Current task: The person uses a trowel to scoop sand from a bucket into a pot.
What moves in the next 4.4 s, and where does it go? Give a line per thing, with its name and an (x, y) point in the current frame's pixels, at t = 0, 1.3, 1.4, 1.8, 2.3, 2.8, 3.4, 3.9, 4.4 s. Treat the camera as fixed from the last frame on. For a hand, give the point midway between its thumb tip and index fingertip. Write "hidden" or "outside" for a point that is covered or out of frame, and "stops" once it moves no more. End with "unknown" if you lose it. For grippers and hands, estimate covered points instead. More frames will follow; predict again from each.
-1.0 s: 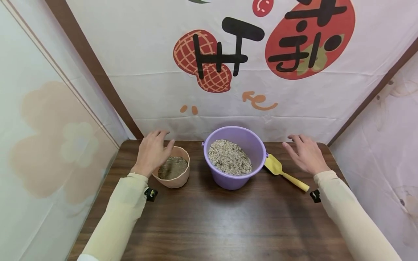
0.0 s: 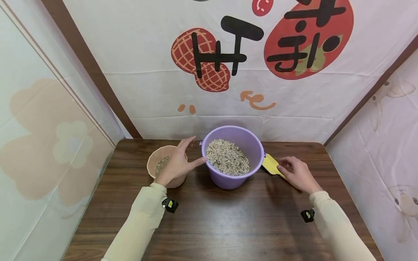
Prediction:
yellow plastic trowel: (278, 171) (278, 171) (278, 171) (281, 173) (281, 173) (281, 172) (284, 169) (290, 162) (295, 152)
left hand: (192, 148) (203, 153) stops
right hand: (270, 165) (284, 180) (284, 181) (284, 183) (284, 180) (284, 176) (287, 172) (294, 167) (300, 159)

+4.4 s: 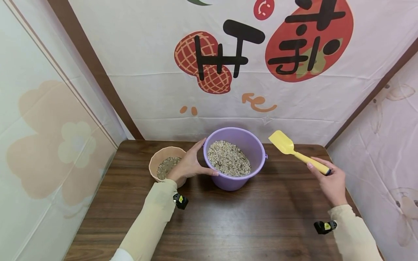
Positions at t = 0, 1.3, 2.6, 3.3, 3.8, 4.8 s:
yellow plastic trowel: (296, 154) (263, 151) (242, 155) (238, 154) (237, 154) (247, 151)
right hand: (301, 161) (269, 153) (244, 153) (240, 152) (239, 153) (253, 152)

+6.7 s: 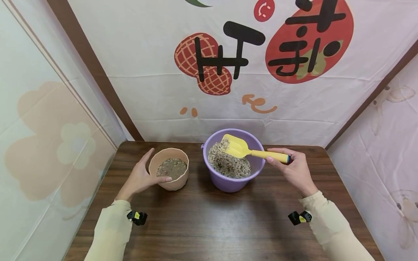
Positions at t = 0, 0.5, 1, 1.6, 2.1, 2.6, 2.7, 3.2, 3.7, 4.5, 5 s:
yellow plastic trowel: (251, 153) (252, 153) (247, 153) (219, 154) (200, 154) (187, 153) (186, 153) (183, 153) (183, 154) (185, 157) (187, 157)
right hand: (259, 154) (259, 155) (254, 154) (226, 154) (206, 152) (189, 149) (187, 149) (182, 150) (181, 152) (183, 154) (186, 154)

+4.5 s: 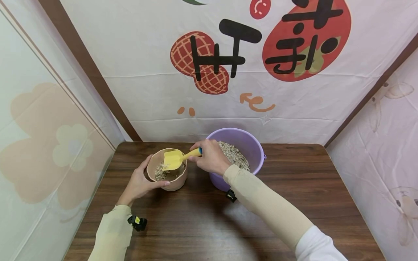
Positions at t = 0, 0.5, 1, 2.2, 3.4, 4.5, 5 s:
yellow plastic trowel: (183, 157) (185, 157) (186, 158) (188, 157) (219, 149) (254, 152) (255, 155)
right hand: (181, 154) (183, 154) (183, 155) (187, 155) (224, 149) (260, 153) (261, 156)

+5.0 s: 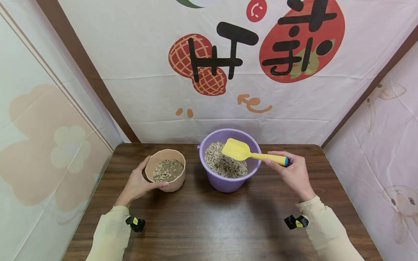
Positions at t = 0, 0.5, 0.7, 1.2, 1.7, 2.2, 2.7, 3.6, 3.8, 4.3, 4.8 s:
yellow plastic trowel: (253, 155) (253, 156) (253, 156) (251, 157) (250, 158) (247, 158) (244, 158) (241, 157) (239, 156) (238, 156) (234, 155)
right hand: (258, 156) (259, 156) (258, 157) (256, 158) (255, 159) (251, 157) (246, 157) (239, 155) (239, 155) (238, 154) (234, 153)

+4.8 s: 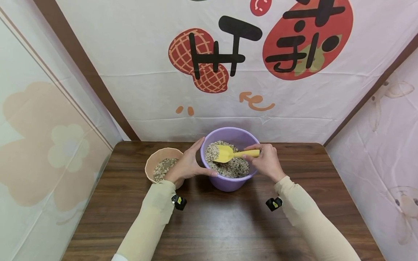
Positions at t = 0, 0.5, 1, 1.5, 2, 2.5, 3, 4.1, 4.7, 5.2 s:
yellow plastic trowel: (235, 154) (235, 154) (239, 152) (245, 152) (252, 154) (252, 154) (252, 155) (251, 155) (247, 155) (221, 154)
right hand: (235, 153) (237, 153) (242, 153) (248, 153) (254, 155) (256, 155) (256, 155) (254, 156) (250, 155) (225, 154)

